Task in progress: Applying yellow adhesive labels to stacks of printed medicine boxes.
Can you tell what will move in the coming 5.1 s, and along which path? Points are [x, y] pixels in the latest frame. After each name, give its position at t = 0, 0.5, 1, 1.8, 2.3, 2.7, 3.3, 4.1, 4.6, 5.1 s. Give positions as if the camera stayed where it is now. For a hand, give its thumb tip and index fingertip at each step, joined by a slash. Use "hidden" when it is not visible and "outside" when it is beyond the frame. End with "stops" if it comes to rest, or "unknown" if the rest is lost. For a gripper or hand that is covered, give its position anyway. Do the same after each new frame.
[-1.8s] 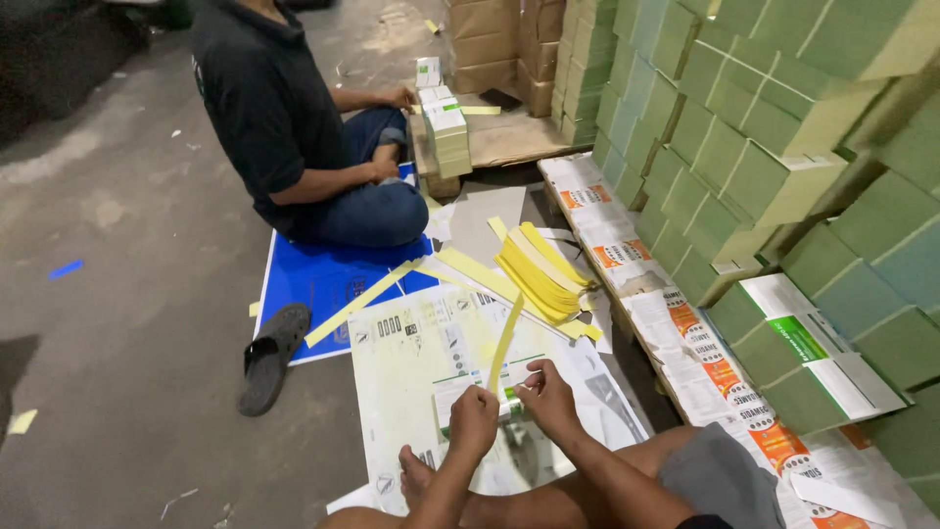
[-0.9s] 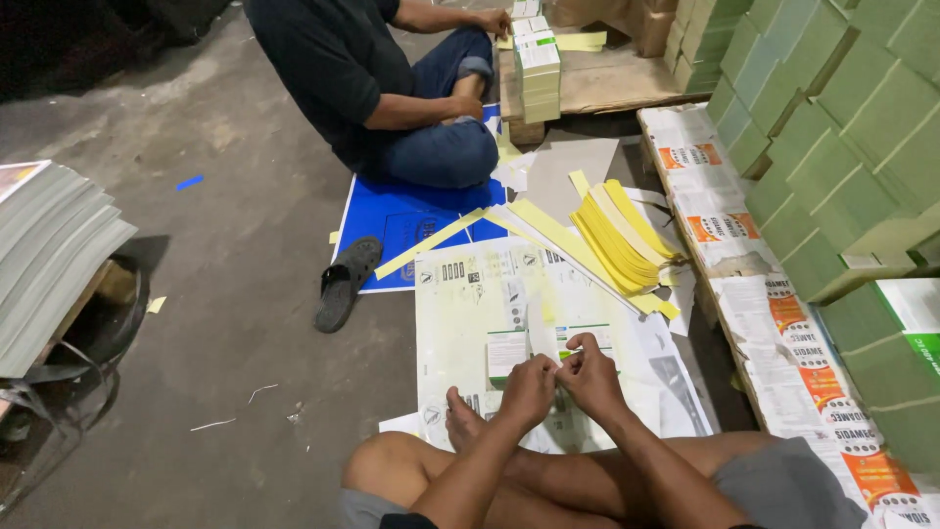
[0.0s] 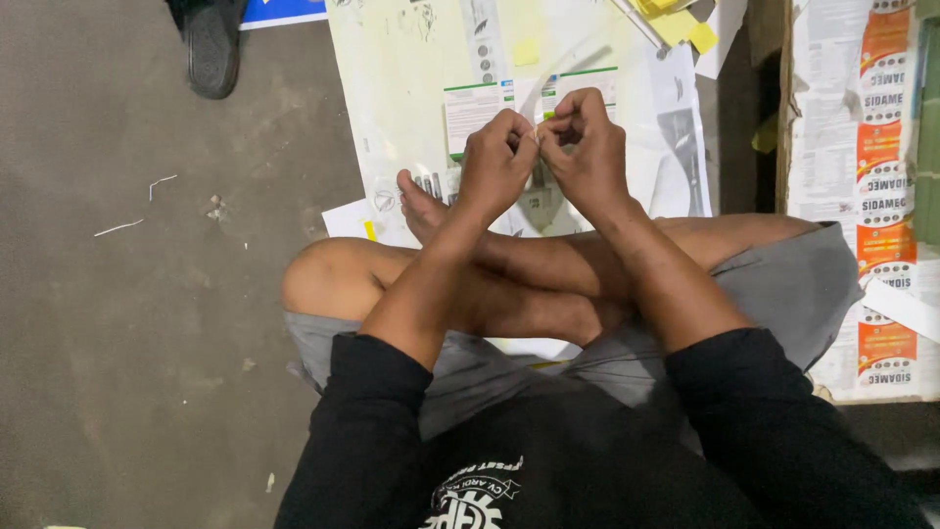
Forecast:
yellow-backed adhesive paper strip: [552, 73] [558, 72] [510, 65] [528, 88] [590, 49] stops
small yellow backing paper scrap: hidden hidden hidden [667, 109] [690, 95] [710, 84] stops
left hand: [530, 132]/[526, 136] [530, 136]/[532, 132] [519, 127]/[523, 147] [524, 166]/[522, 181] [508, 140]/[507, 182] [550, 76]/[535, 119] [595, 55]/[566, 105] [590, 54]/[561, 99] stops
right hand: [541, 127]/[562, 114] [550, 121]/[544, 115] [533, 153]/[536, 150] [696, 86]/[712, 79] [697, 75]/[713, 62] outside outside outside outside outside

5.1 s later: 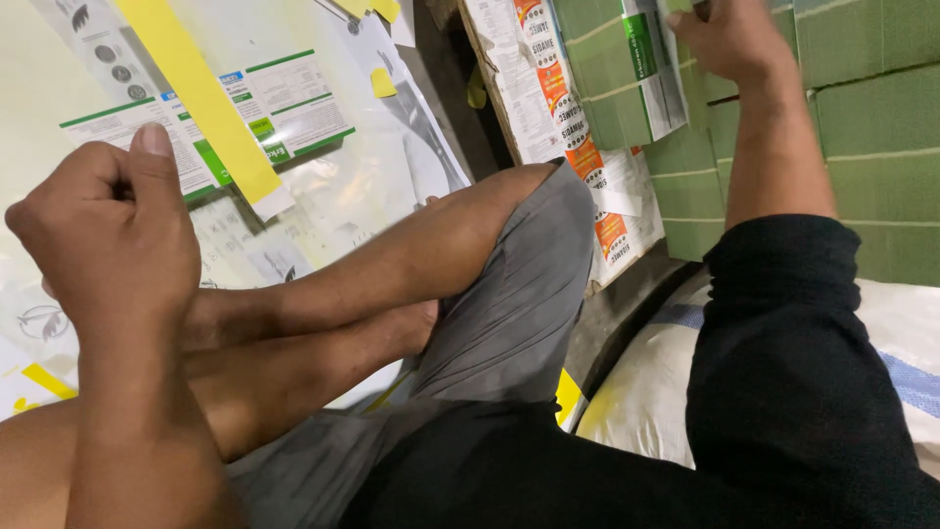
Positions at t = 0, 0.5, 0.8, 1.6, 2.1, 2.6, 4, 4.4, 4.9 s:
stack of green and white printed labels: [696, 18] [699, 61] [693, 31] [152, 293] [223, 204] [232, 186] [235, 188] stops
left hand: [153, 139]/[158, 202] [167, 135]/[171, 194] [240, 166]/[244, 179] [115, 244]/[120, 203] [158, 245]/[131, 217] [158, 226]/[94, 199] [131, 236]/[132, 237] [137, 236]/[143, 244] [143, 237]/[147, 238]
right hand: [668, 21]/[690, 17] [714, 15]/[710, 21] [738, 0]/outside [330, 59]/[343, 55] [333, 136]/[320, 108] [326, 123]/[313, 78] [339, 122]/[340, 125] stops

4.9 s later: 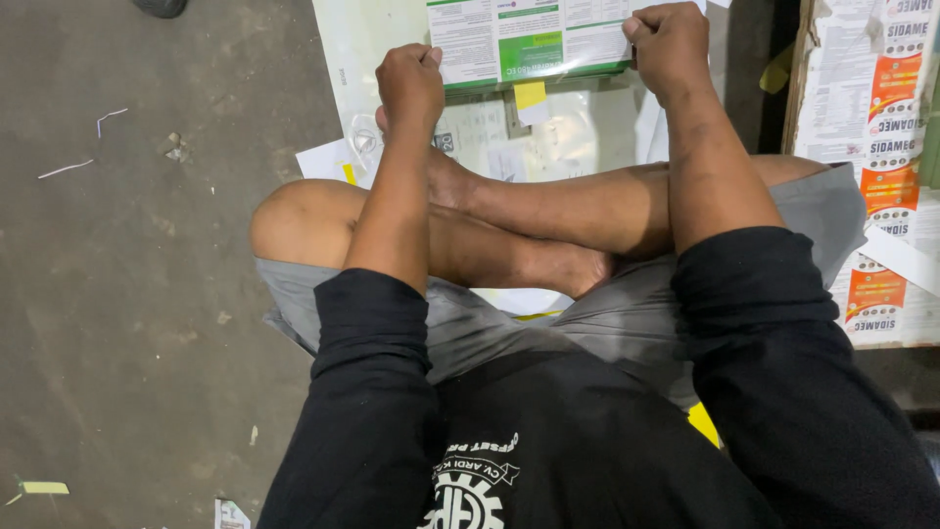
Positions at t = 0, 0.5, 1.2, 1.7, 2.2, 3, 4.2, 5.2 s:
yellow-backed adhesive paper strip: [530, 97] [530, 97] outside outside [503, 5] [494, 33] [496, 55] [504, 64]
stack of green and white printed labels: [529, 35] [528, 40] [518, 55] stops
left hand: [434, 48]/[435, 52] [439, 54]/[434, 42] [509, 95]/[506, 71] [507, 97]/[502, 69] [509, 100]/[504, 71] [507, 97]/[500, 70] [478, 86]/[501, 77] [481, 87]/[502, 75]
right hand: [627, 19]/[627, 21] [621, 29]/[627, 30] outside outside unknown

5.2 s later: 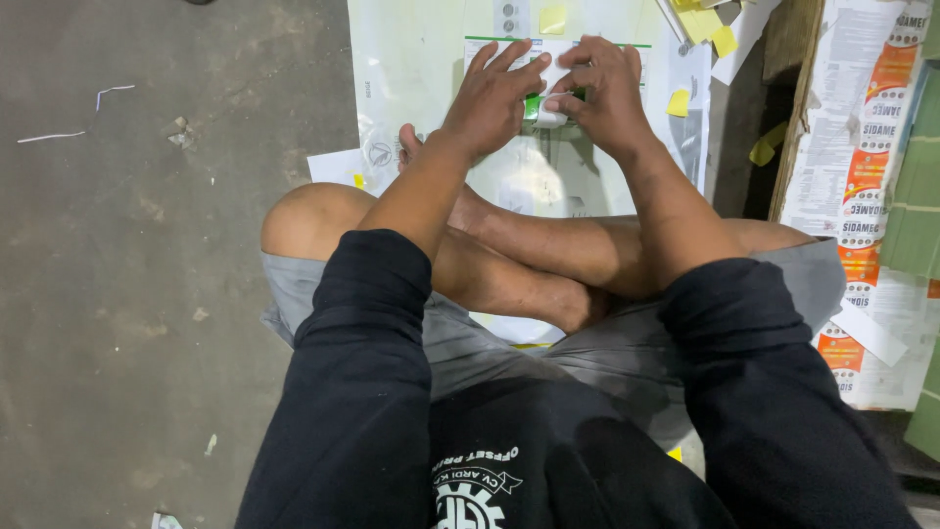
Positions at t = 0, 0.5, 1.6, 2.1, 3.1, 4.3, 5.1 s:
yellow-backed adhesive paper strip: hidden hidden hidden hidden outside outside [567, 13]
left hand: [517, 101]/[538, 93] [515, 101]/[539, 92] [506, 98]/[535, 44] [508, 68]/[522, 25] [539, 46]/[540, 15] [581, 56]/[575, 58] [560, 72]/[556, 81]
right hand: [548, 108]/[559, 97] [547, 101]/[554, 93] [540, 79]/outside [633, 43]/[655, 3] outside [630, 53]/[633, 48] [569, 84]/[579, 56]

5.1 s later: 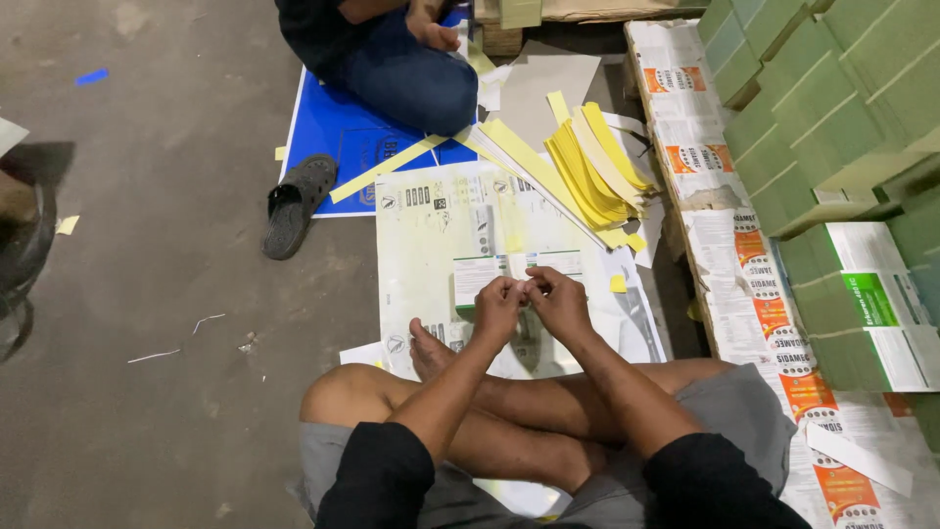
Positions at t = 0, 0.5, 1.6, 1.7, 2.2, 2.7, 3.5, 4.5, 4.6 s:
yellow-backed adhesive paper strip: [515, 250] [534, 242] [531, 237] [530, 238] [505, 251] [522, 265] [530, 268] [544, 290] [539, 289]
left hand: [522, 283]/[521, 290] [525, 286]/[525, 290] [525, 288]/[526, 288] [526, 288]/[528, 288] [520, 282]/[524, 291] [524, 313]/[524, 326] [518, 338]/[515, 348] [529, 324]/[536, 306] [536, 330]/[543, 304]
right hand: [527, 287]/[530, 271] [529, 287]/[535, 265] [536, 281]/[534, 278] [536, 282]/[535, 278] [541, 287]/[541, 283] [569, 283]/[569, 276] [536, 311]/[520, 299] [563, 320]/[549, 308] [574, 311]/[559, 296]

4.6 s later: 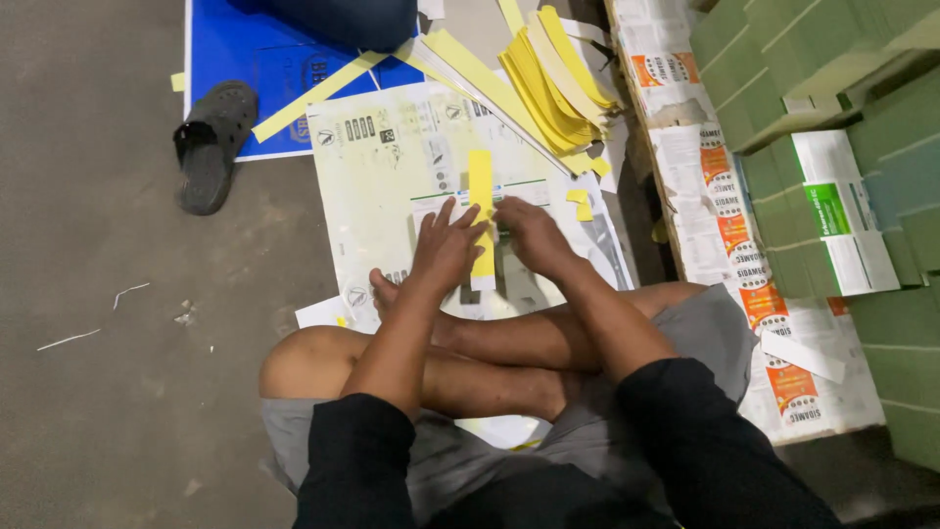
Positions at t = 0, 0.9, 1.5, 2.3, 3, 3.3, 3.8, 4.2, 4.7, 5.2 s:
yellow-backed adhesive paper strip: [480, 213] [525, 207] stops
stack of green and white printed labels: [828, 209] [828, 209] [797, 213] [806, 204] [808, 205] [809, 207] [808, 219] [807, 226] [808, 230] [803, 236]
left hand: [477, 252]/[482, 224] [482, 212]/[486, 189] [482, 213]/[486, 189] [486, 212]/[488, 188] [485, 209]/[490, 185] [484, 211]/[490, 186] [484, 211]/[492, 187] [484, 208]/[484, 189] [488, 198]/[479, 183] [487, 196]/[472, 185]
right hand: [517, 229]/[500, 214] [779, 219]/[814, 211] [806, 210]/[821, 206] [792, 212]/[820, 203] [799, 206]/[821, 200] [796, 207]/[821, 206] [780, 214]/[809, 202] [783, 264]/[819, 239] [801, 265]/[824, 243] [810, 259]/[821, 245]

